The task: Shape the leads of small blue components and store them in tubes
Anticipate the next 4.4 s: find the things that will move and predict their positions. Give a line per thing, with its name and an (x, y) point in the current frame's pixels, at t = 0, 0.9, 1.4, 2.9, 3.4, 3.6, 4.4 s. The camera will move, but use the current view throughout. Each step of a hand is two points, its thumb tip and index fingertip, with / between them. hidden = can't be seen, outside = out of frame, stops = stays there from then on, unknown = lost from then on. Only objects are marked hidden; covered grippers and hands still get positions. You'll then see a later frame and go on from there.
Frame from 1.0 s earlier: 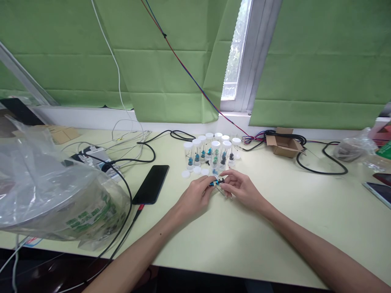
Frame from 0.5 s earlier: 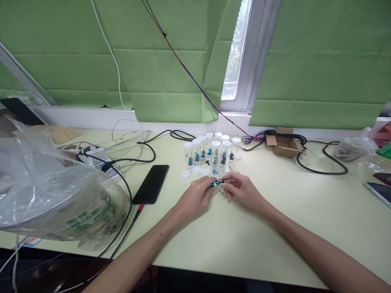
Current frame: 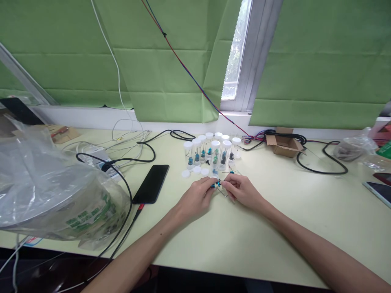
right hand: (222, 182)/(227, 191) (222, 184)/(222, 182) (221, 182)/(226, 188) (221, 182)/(223, 186) (223, 180)/(230, 191) (223, 179)/(230, 192) (222, 183)/(225, 189)

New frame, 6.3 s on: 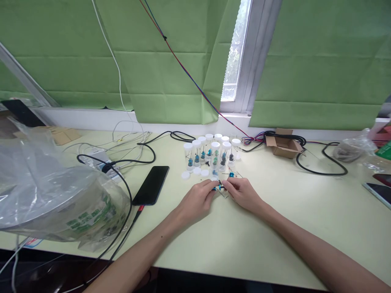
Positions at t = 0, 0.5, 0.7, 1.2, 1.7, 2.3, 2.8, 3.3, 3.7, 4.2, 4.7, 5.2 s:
right hand: (223, 181)/(232, 194) (222, 185)/(220, 181) (222, 185)/(220, 185) (222, 184)/(228, 193) (223, 181)/(230, 195) (222, 185)/(220, 186) (222, 183)/(228, 194) (223, 180)/(229, 194) (222, 185)/(220, 184) (222, 183)/(228, 193) (223, 181)/(231, 195) (222, 186)/(220, 183)

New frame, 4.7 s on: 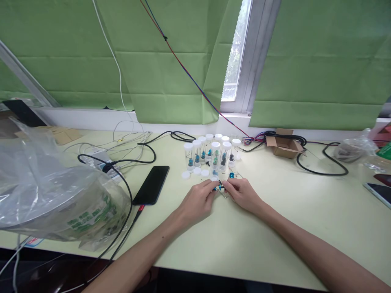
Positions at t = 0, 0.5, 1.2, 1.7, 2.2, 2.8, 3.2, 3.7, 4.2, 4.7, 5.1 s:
right hand: (223, 181)/(231, 195) (222, 186)/(220, 183) (222, 183)/(229, 193) (224, 180)/(231, 195) (222, 184)/(220, 182) (223, 183)/(228, 193) (224, 181)/(230, 194) (222, 185)/(219, 182) (222, 185)/(226, 193) stops

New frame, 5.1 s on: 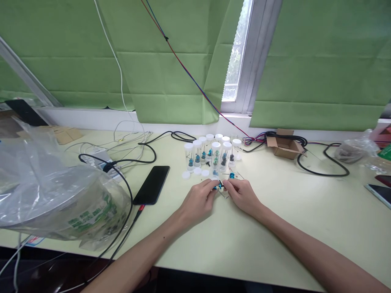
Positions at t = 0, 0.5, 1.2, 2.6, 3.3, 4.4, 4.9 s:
right hand: (224, 181)/(229, 195) (222, 185)/(223, 190) (224, 181)/(230, 198) (224, 180)/(231, 196) (222, 185)/(225, 191) (224, 181)/(231, 196) (223, 185)/(221, 184)

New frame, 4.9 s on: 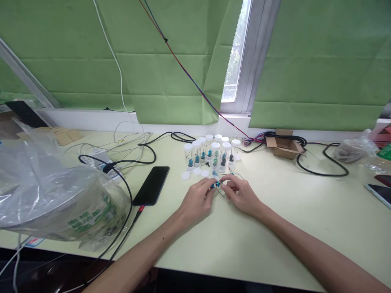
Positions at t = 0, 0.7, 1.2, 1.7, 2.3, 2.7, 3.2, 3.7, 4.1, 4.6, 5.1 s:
right hand: (222, 186)/(220, 184) (222, 183)/(228, 193) (224, 182)/(231, 196) (223, 182)/(222, 183) (222, 186)/(223, 189) (222, 185)/(225, 193) (223, 182)/(231, 195) (223, 182)/(222, 185) (222, 185)/(222, 188) (222, 183)/(231, 195) (223, 182)/(230, 197)

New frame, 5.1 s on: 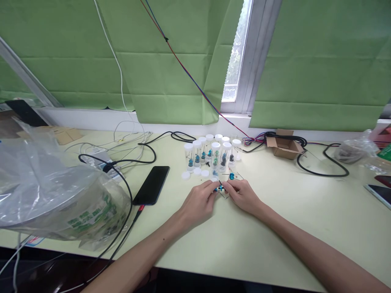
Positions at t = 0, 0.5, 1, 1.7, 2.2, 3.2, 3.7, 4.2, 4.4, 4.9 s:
right hand: (223, 182)/(230, 196) (222, 185)/(222, 187) (223, 184)/(233, 196) (224, 181)/(230, 196) (222, 186)/(225, 191) (223, 182)/(230, 198) (222, 186)/(224, 191) (223, 183)/(233, 196) (223, 183)/(232, 197) (222, 184)/(223, 187)

